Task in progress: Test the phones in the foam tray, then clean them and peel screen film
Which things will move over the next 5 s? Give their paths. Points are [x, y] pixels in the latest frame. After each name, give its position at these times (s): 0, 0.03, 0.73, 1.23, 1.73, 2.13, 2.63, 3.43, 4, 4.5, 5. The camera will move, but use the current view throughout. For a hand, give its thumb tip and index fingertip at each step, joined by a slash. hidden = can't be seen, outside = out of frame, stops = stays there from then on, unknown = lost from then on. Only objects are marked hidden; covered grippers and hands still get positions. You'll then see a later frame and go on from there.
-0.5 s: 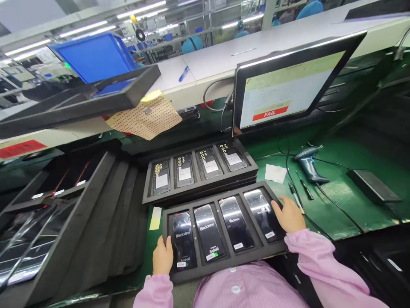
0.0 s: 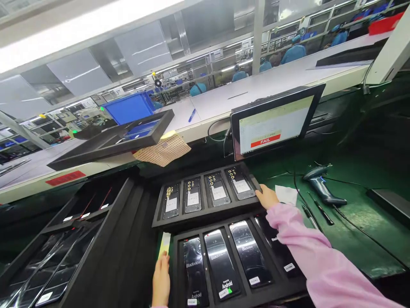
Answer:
black foam tray: [206, 195] [207, 196] [246, 262] stops
phone with gold camera rings: [171, 200] [171, 200] [190, 251] [197, 277] [198, 272] stops
phone with silver camera rings: [193, 194] [193, 195] [224, 255] [229, 265] stops
phone with silver camera rings: [217, 189] [217, 190] [267, 258] [262, 254] [261, 249] stops
phone with silver camera rings: [240, 183] [242, 185] [310, 262] [291, 243] stops
right hand: [258, 191]/[256, 189] [260, 195]/[258, 192] [349, 291]/[344, 269] [316, 245]/[314, 235] [218, 251]/[215, 235] [226, 245]/[227, 233] [240, 275]/[237, 261] outside/[228, 299] [271, 271]/[269, 271] [257, 245]/[254, 226] [295, 292]/[286, 288]

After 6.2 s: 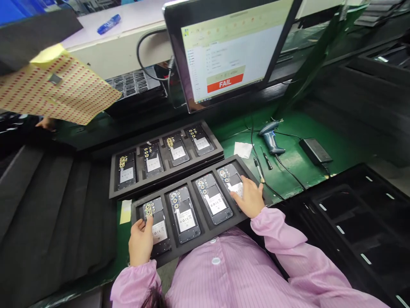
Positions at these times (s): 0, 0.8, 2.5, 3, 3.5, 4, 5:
phone with gold camera rings: [157, 226] [153, 230] [191, 215] [191, 214] hidden hidden [214, 203]
phone with silver camera rings: [184, 214] [184, 214] hidden hidden hidden hidden [213, 199]
phone with silver camera rings: [234, 185] [236, 184] [216, 202] [202, 209] [185, 218] [207, 196] [210, 191]
left hand: [148, 218]/[142, 220] [150, 225]/[148, 221] [191, 208]/[186, 207] [194, 218]/[186, 211] [169, 211]/[183, 207] [205, 211]/[201, 192] [193, 199]/[195, 190]
right hand: [233, 189]/[241, 176] [235, 185]/[238, 187] [213, 195]/[220, 196] unknown

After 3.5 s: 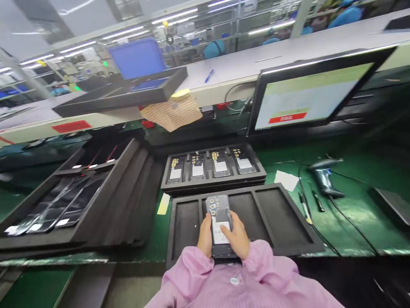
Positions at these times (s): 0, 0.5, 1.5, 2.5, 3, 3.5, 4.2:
phone with silver camera rings: [221, 226] [249, 212] [251, 209] [252, 211] [255, 210] [254, 209] [252, 205]
left hand: [210, 213]/[219, 215] [246, 225]/[243, 206] [234, 210]/[235, 203] [235, 214]/[237, 207] [234, 214]/[238, 207] [233, 212]/[237, 205] [234, 207]/[234, 203]

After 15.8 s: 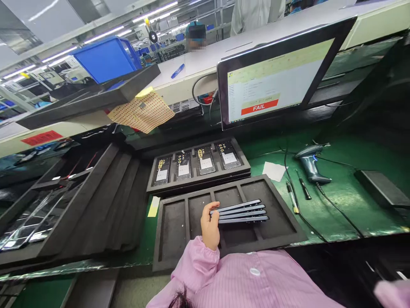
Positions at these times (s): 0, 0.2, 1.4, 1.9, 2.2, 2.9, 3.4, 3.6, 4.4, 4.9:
left hand: [216, 211]/[217, 205] [216, 210]/[216, 204] [238, 217]/[242, 212] [236, 219]/[241, 217] [237, 222]/[240, 217] stops

